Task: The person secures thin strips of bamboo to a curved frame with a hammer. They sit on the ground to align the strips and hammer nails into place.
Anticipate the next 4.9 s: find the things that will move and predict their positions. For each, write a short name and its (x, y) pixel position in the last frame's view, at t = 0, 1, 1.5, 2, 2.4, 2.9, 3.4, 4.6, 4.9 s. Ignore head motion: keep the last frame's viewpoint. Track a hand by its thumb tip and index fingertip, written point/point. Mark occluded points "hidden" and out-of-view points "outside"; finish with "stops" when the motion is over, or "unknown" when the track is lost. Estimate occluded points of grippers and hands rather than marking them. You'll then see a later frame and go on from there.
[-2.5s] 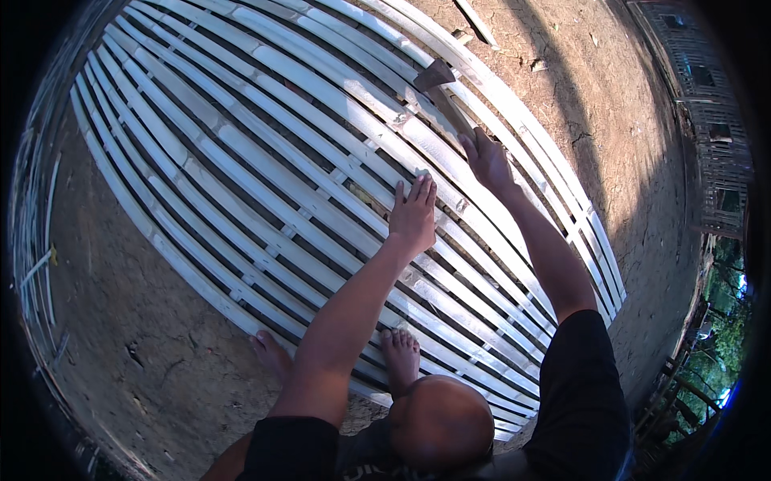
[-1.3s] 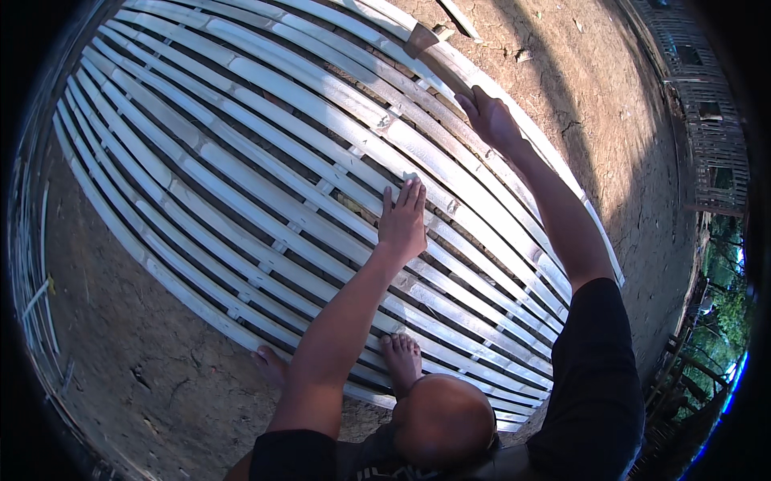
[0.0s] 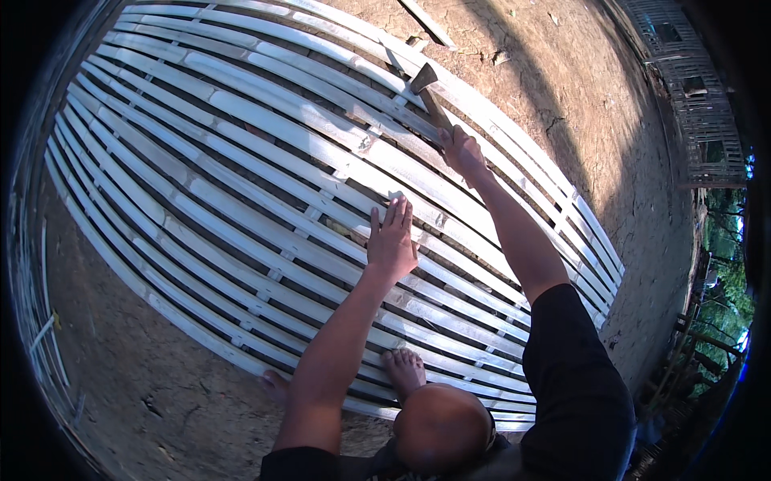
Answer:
hatchet with wooden handle: (434, 105) (444, 99) (472, 80) (450, 101) (453, 95) (439, 65) (450, 81) (444, 59) (460, 76)
right hand: (443, 127)/(453, 137) (449, 125)/(458, 131) (473, 92)/(473, 113) (456, 124)/(467, 128) (461, 114)/(470, 124) (456, 76)/(470, 83) (457, 111)/(464, 114) (457, 86)/(464, 89) (469, 101)/(472, 104)

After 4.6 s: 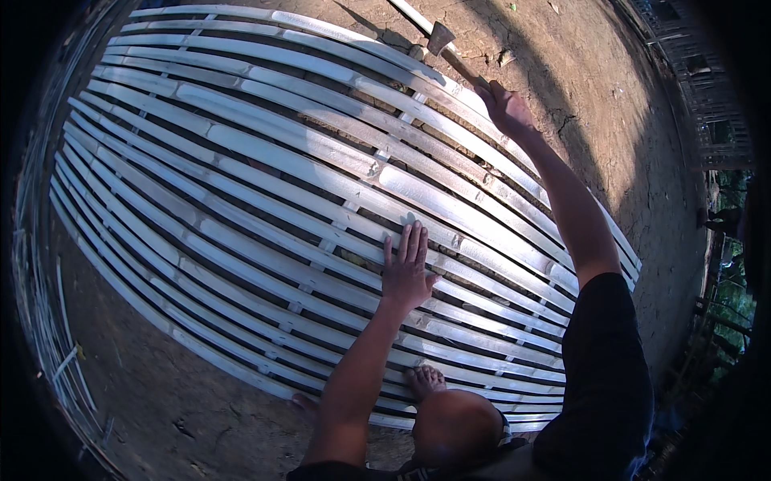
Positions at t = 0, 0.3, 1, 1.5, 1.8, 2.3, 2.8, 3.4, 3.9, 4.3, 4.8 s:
hatchet with wooden handle: (459, 66) (477, 84) (488, 342) (556, 412) outside outside outside (194, 286) (203, 108) (198, 108) (192, 112)
right hand: (475, 95)/(482, 97) (488, 111)/(492, 113) (491, 361)/(496, 371) (557, 427)/(572, 434) unknown

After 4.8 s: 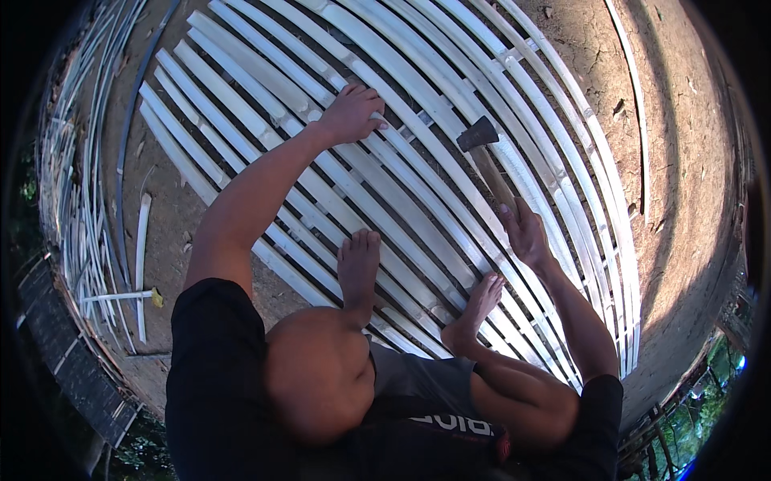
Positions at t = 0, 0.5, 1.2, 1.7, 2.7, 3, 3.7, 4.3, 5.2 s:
hatchet with wooden handle: (490, 171) (482, 187) (470, 176) (448, 173) (443, 176) (444, 177) (438, 175) (428, 159) (439, 156)
left hand: (383, 126)/(377, 115) (382, 128)/(378, 116) (380, 128)/(377, 115) (380, 130)/(379, 116) (384, 131)/(381, 119) (384, 131)/(382, 117) (386, 132)/(382, 118) (380, 128)/(373, 110) (373, 126)/(369, 78)
right hand: (503, 206)/(510, 214) (495, 219)/(505, 229) (485, 211)/(495, 217) (464, 206)/(475, 199) (460, 206)/(474, 201) (461, 209)/(474, 203) (462, 203)/(475, 199) (461, 187)/(473, 178) (464, 188)/(479, 182)

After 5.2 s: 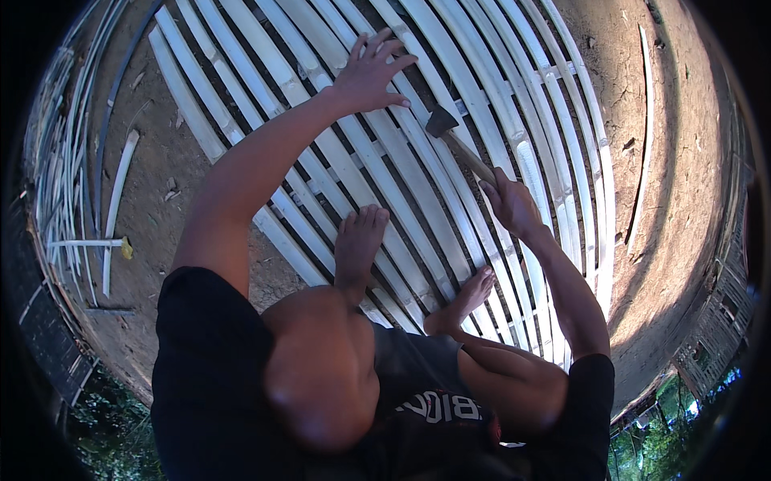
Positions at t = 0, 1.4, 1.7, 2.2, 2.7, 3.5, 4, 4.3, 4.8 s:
hatchet with wooden handle: (463, 148) (443, 129) (456, 124) (446, 135) (451, 163) (428, 173) (426, 150) (430, 149) (431, 170)
left hand: (404, 103)/(414, 54) (388, 97)/(383, 34) (389, 100)/(385, 35) (383, 98)/(376, 34) (389, 99)/(383, 34) (392, 96)/(381, 46) (397, 86)/(382, 41) (388, 87)/(373, 40) (387, 79)/(372, 36)
right hand: (482, 185)/(495, 182) (473, 162)/(486, 152) (482, 159)/(495, 151) (477, 168)/(488, 158) (476, 185)/(488, 181) (456, 202)/(467, 196) (454, 179)/(466, 169) (450, 179)/(461, 168) (458, 196)/(471, 192)

